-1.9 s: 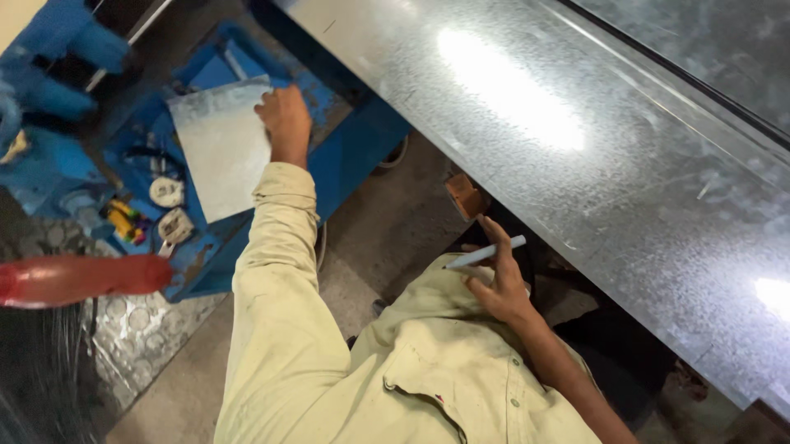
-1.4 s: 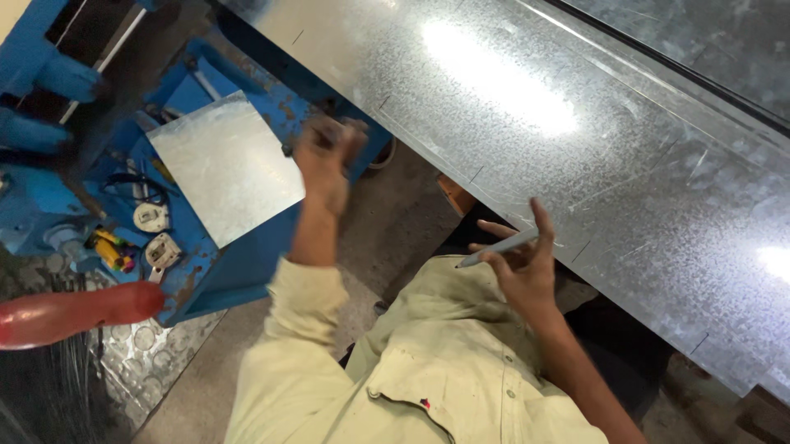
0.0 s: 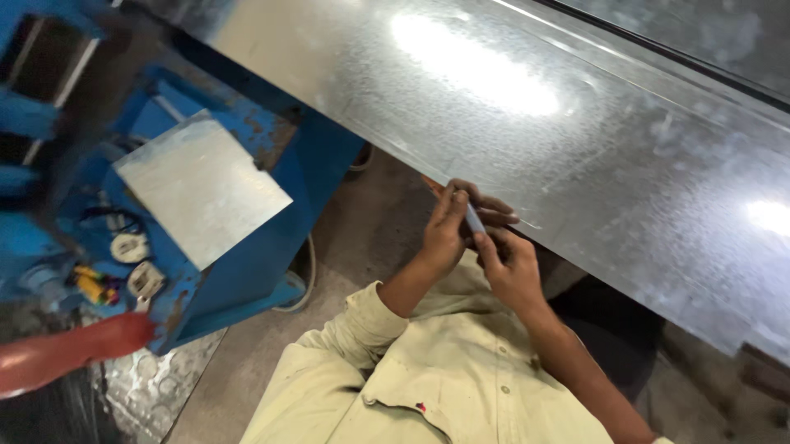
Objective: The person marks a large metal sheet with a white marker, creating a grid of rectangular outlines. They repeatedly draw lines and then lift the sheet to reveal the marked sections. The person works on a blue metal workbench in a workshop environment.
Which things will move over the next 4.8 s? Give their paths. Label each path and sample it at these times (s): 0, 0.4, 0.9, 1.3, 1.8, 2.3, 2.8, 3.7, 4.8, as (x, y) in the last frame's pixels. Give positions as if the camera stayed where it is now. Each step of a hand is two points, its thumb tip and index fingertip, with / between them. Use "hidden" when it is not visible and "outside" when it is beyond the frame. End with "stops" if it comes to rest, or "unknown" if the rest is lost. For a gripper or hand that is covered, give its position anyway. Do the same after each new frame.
white marker pen: (472, 216) (259, 164) (233, 113) stops
long galvanized metal sheet: (506, 130) (506, 130) (506, 130) (483, 123) (501, 139) (513, 153) (744, 264) (675, 212) (774, 285)
left hand: (459, 192)/(473, 198) (230, 123)/(205, 117) (292, 116)/(265, 113) (307, 120)/(321, 114) (345, 123)/(362, 133) (523, 246)/(526, 256) (391, 154)/(402, 129) (409, 155)/(417, 147) (464, 219)/(469, 217)
right hand: (477, 235)/(468, 242) (471, 264)/(467, 256) (517, 253)/(493, 255) (501, 224)/(482, 231) (532, 243)/(515, 253) (752, 377)/(720, 359) (596, 305)/(572, 297) (620, 304)/(598, 313) (661, 344)/(647, 339)

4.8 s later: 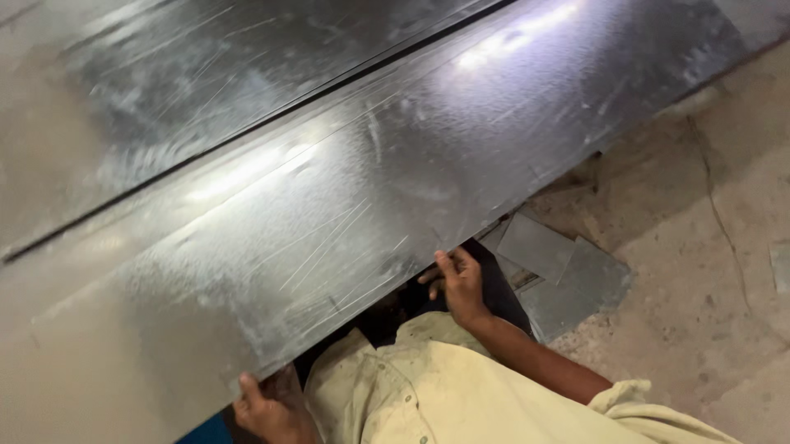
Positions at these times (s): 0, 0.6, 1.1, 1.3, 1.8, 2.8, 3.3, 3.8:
long galvanized metal sheet: (352, 228) (387, 184) (305, 186) (271, 195) (193, 266) (219, 272) (233, 275) (226, 309)
left hand: (245, 371)/(252, 358) (239, 352)/(242, 333) (265, 369)/(282, 379) (155, 402)/(178, 390) (111, 415)/(125, 400) (254, 319)/(273, 316) outside/(192, 418) (161, 437)/(165, 442)
right hand: (439, 252)/(434, 255) (461, 223)/(450, 233) (418, 277)/(422, 298) (344, 320)/(335, 329) (261, 334)/(253, 338) (317, 296)/(309, 323) (339, 305)/(332, 309) (344, 277)/(348, 285)

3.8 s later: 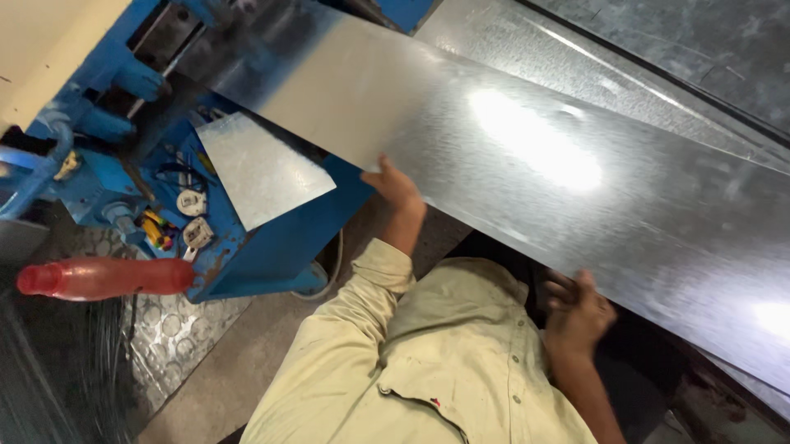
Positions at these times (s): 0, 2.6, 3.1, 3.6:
long galvanized metal sheet: (518, 173) outside outside outside
left hand: (384, 156)/(373, 158) (577, 145)/(568, 137) (687, 157)/(656, 140) (777, 130)/(744, 119)
right hand: (588, 275)/(578, 280) outside unknown

